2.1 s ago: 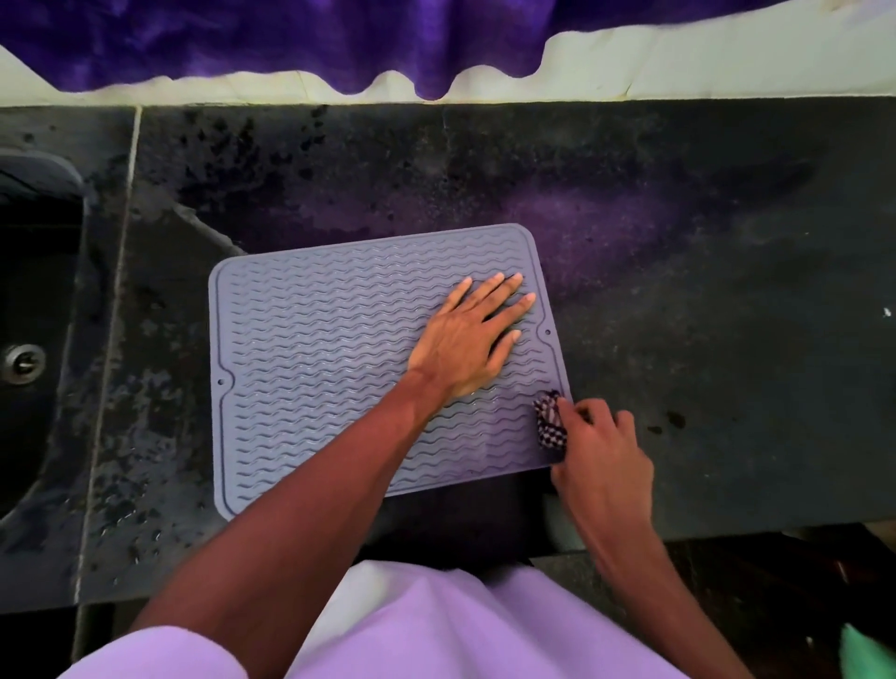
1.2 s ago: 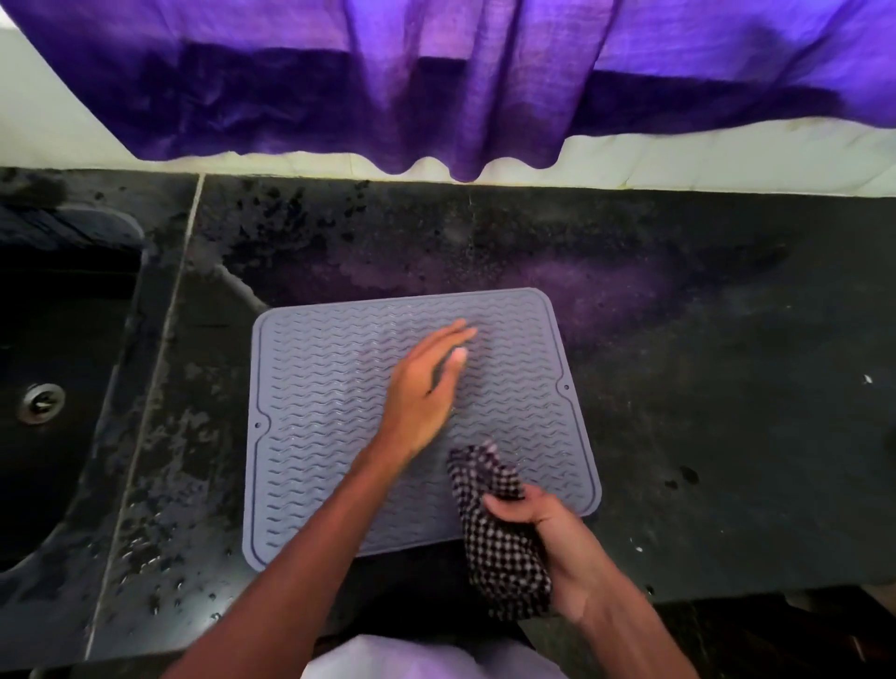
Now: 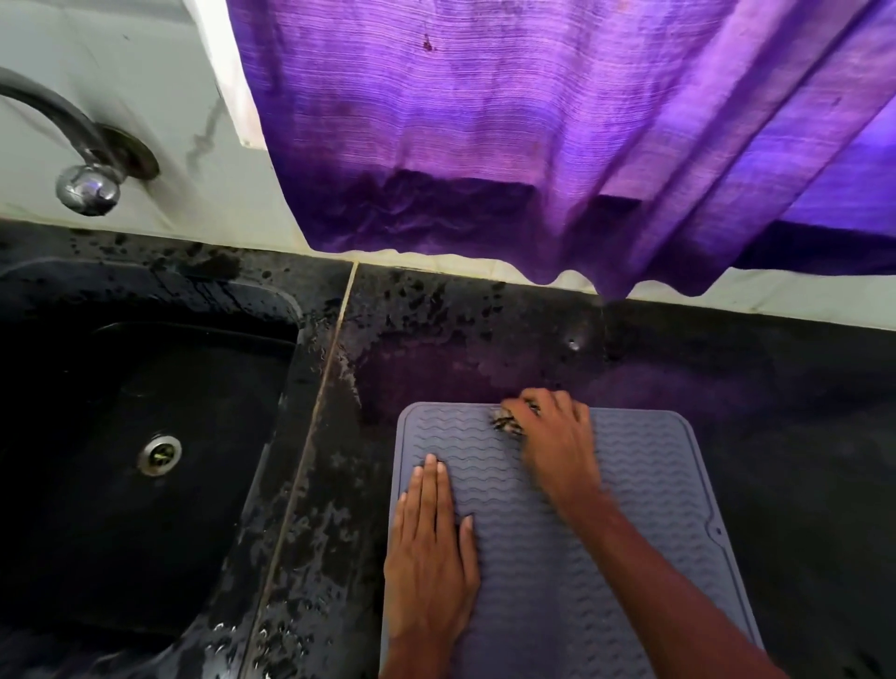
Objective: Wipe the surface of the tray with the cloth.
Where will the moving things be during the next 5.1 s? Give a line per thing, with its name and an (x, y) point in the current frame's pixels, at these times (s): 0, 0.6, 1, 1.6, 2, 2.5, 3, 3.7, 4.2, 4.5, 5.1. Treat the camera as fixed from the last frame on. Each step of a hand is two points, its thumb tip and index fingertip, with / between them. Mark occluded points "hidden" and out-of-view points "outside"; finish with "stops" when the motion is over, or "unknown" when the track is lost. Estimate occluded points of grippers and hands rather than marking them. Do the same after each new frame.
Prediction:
black and white checkered cloth: (512, 419) (706, 428) (687, 450) (744, 615) outside (438, 468) (406, 522) (405, 580) outside outside outside
left hand: (464, 518)/(435, 471) (541, 470)/(548, 424) (658, 438)/(658, 401) (666, 444)/(656, 400) (639, 436)/(640, 397) (424, 409)/(425, 356) (425, 407)/(439, 334) (493, 486)/(511, 437) (496, 486)/(511, 432) (476, 539)/(463, 486) (474, 558)/(456, 499)
right hand: (530, 433)/(510, 409) (714, 438)/(700, 420) (709, 479)/(689, 447) (785, 663)/(738, 607) outside (427, 470)/(420, 452) (436, 551)/(400, 511) (429, 607)/(400, 574) outside outside outside

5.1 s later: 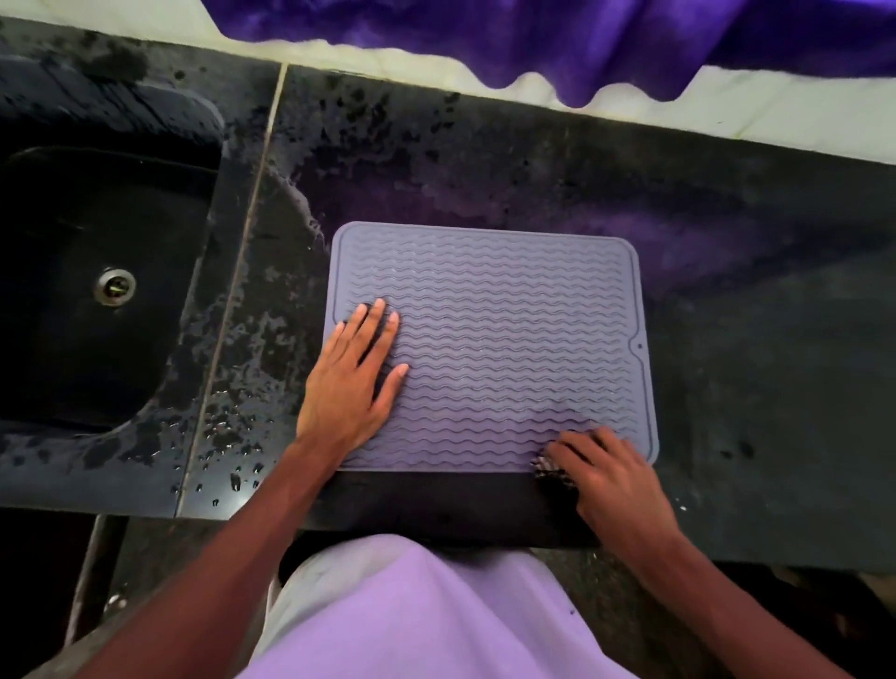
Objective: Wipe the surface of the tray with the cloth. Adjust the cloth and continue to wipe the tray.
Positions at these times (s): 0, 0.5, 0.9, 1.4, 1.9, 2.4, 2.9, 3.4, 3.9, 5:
black and white checkered cloth: (552, 468) (502, 469) (623, 462) (638, 373) (658, 429) (642, 414) (651, 419) (629, 429) (643, 403) (653, 365)
left hand: (401, 359)/(388, 310) (421, 364)/(408, 317) (420, 363)/(407, 316) (534, 345)/(526, 298) (468, 358)/(451, 313) (336, 336)/(309, 324) (325, 319)/(318, 339) (320, 320)/(312, 339) (374, 326)/(356, 324) (615, 335)/(619, 338)
right hand: (604, 497)/(558, 454) (526, 473)/(508, 465) (672, 485)/(635, 454) (660, 402)/(648, 368) (652, 397)/(647, 387) (634, 380)/(637, 381) (641, 375)/(639, 382) (636, 393)/(641, 401) (645, 369)/(654, 366) (722, 378)/(724, 361)

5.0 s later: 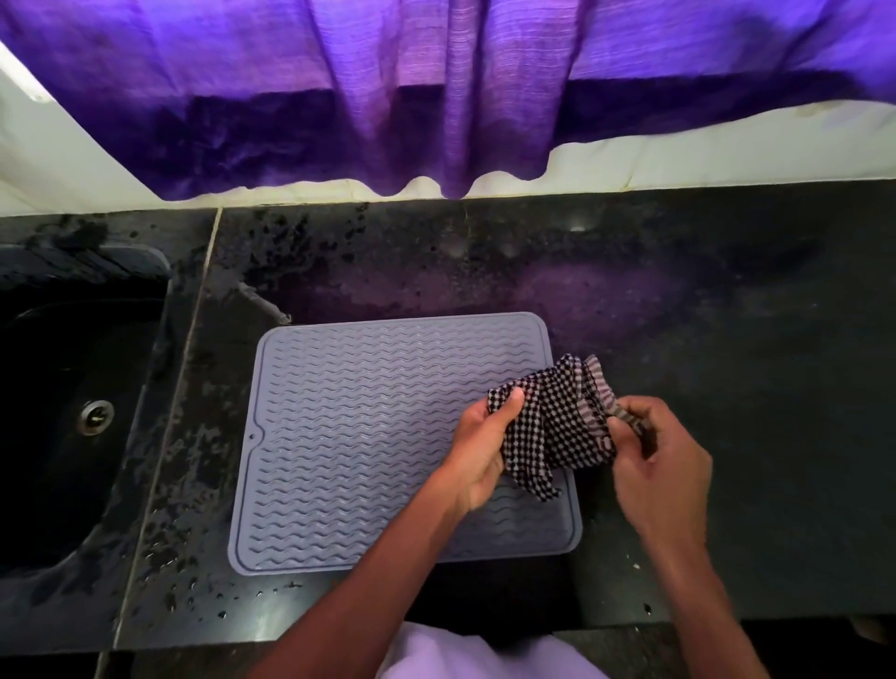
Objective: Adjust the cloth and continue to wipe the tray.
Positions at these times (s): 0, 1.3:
black and white checkered cloth: (557, 420) (612, 423)
left hand: (521, 395)/(531, 396) (614, 378)/(598, 357)
right hand: (616, 425)/(610, 408) (625, 436)/(649, 445)

